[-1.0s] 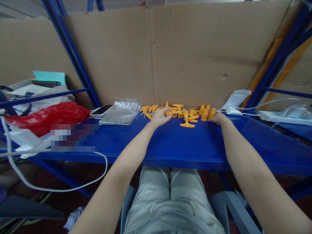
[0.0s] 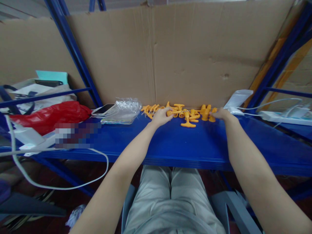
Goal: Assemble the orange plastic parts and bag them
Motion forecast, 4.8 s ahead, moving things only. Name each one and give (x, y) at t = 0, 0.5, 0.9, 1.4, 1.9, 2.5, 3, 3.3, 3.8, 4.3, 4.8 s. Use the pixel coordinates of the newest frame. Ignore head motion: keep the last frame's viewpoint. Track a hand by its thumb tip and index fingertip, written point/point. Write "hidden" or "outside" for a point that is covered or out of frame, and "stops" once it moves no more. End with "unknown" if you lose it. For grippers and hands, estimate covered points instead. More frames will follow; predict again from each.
orange T-handle tap: (170, 113) (170, 113) (169, 112) (168, 106) (172, 106) (185, 100) (183, 101) (180, 103) (154, 106) (152, 107) (152, 107)
left hand: (172, 115)/(172, 111) (172, 115)/(173, 111) (170, 112)/(173, 107) (167, 110)/(173, 105) (169, 111)/(176, 105) (175, 111)/(176, 108) (181, 118)/(182, 119) (178, 115)/(179, 118) (156, 112)/(159, 112) (156, 109)/(156, 109) (157, 108)/(156, 106)

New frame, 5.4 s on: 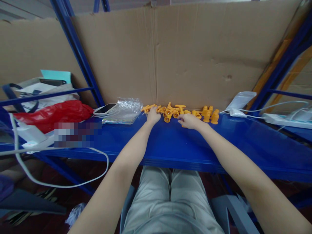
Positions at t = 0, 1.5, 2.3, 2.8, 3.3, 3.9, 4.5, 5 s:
orange T-handle tap: hidden (176, 103) (171, 112) (172, 111) (172, 110) (172, 110) (174, 111) (175, 112)
left hand: (160, 113)/(161, 106) (168, 118)/(169, 116) (166, 114)/(170, 109) (166, 113)/(170, 108) (167, 113)/(170, 106) (167, 112)/(171, 104) (169, 112)/(174, 109) (171, 113)/(177, 111)
right hand: (178, 121)/(176, 121) (177, 106)/(176, 101) (179, 116)/(176, 110) (178, 114)/(180, 113) (179, 108)/(181, 111) (178, 110)/(179, 109) (175, 121)/(178, 123) (181, 117)/(181, 117)

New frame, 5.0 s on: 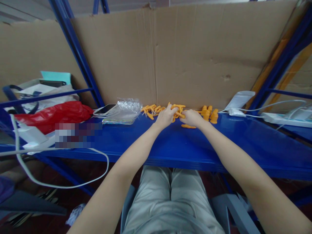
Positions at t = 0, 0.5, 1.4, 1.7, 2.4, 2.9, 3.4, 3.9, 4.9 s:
orange T-handle tap: (175, 112) (174, 113) (173, 113) (173, 113) (173, 114) (172, 114) (171, 113) (171, 112) (168, 111)
orange plastic cap nut: hidden hidden hidden hidden hidden hidden hidden (183, 111) (196, 107)
left hand: (171, 113)/(176, 111) (168, 115)/(173, 112) (167, 115)/(171, 112) (168, 115)/(171, 112) (167, 116)/(170, 112) (167, 115)/(170, 111) (166, 115)/(169, 110) (166, 114)/(169, 110) (164, 113)/(165, 110)
right hand: (181, 117)/(181, 117) (177, 117)/(180, 114) (179, 114)/(177, 114) (179, 113)/(177, 113) (178, 116)/(177, 115) (179, 115)/(178, 112) (183, 113)/(181, 112) (182, 112)/(180, 110) (193, 108)/(193, 106)

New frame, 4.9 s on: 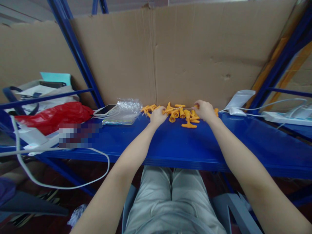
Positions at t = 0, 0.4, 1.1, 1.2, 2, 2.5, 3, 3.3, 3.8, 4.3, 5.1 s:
orange T-handle tap: (168, 111) (168, 112) (168, 113) (168, 113) (172, 115) (173, 116) (173, 116) (174, 116) (181, 105) (187, 103) (184, 106)
orange plastic cap nut: (196, 107) (210, 108) stops
left hand: (164, 113)/(165, 110) (165, 114)/(166, 111) (165, 115)/(167, 111) (165, 115)/(167, 111) (170, 117)/(176, 111) (169, 118)/(177, 112) (169, 118)/(176, 113) (171, 118)/(178, 113) (173, 117)/(177, 106) (179, 121)/(180, 122) (180, 122)/(182, 123)
right hand: (193, 107)/(193, 105) (207, 112)/(208, 110) (202, 118)/(204, 115) (200, 119)/(203, 113) (187, 111)/(186, 111) (178, 118)/(178, 122) (175, 120)/(175, 122) (177, 119)/(179, 121) (182, 113)/(183, 115) (181, 111)/(184, 112) (180, 111)/(181, 115)

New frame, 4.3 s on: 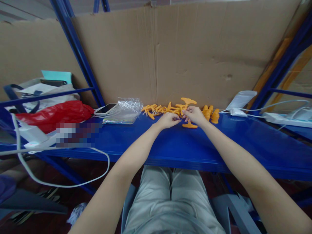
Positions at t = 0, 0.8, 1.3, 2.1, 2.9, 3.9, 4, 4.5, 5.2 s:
orange T-handle tap: (188, 103) (185, 106) (178, 108) (154, 108) hidden hidden hidden hidden hidden
left hand: (180, 121)/(180, 122) (180, 122)/(183, 123) (178, 120)/(179, 122) (162, 115)/(163, 117) (170, 118)/(170, 118) (158, 107)/(159, 106) (156, 107)/(157, 106) (150, 109)/(151, 108) (152, 110)/(154, 110)
right hand: (182, 111)/(184, 112) (181, 111)/(182, 115) (180, 117)/(177, 114) (183, 120)/(180, 119) (182, 123)/(179, 122) stops

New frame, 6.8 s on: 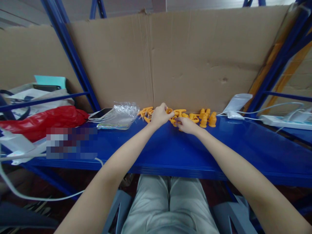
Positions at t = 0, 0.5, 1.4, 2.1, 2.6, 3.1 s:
orange T-handle tap: (170, 112) (175, 120) (169, 118) (170, 117) (174, 120) (175, 117)
left hand: (171, 112)/(167, 111) (177, 123)/(177, 119) (163, 119)/(167, 115) (165, 119)/(167, 119) (168, 120)/(173, 116) (170, 119)/(175, 111)
right hand: (175, 122)/(172, 121) (175, 114)/(171, 115) (174, 122)/(171, 118) (178, 120)/(175, 116) (178, 126)/(177, 125) (179, 122)/(179, 123)

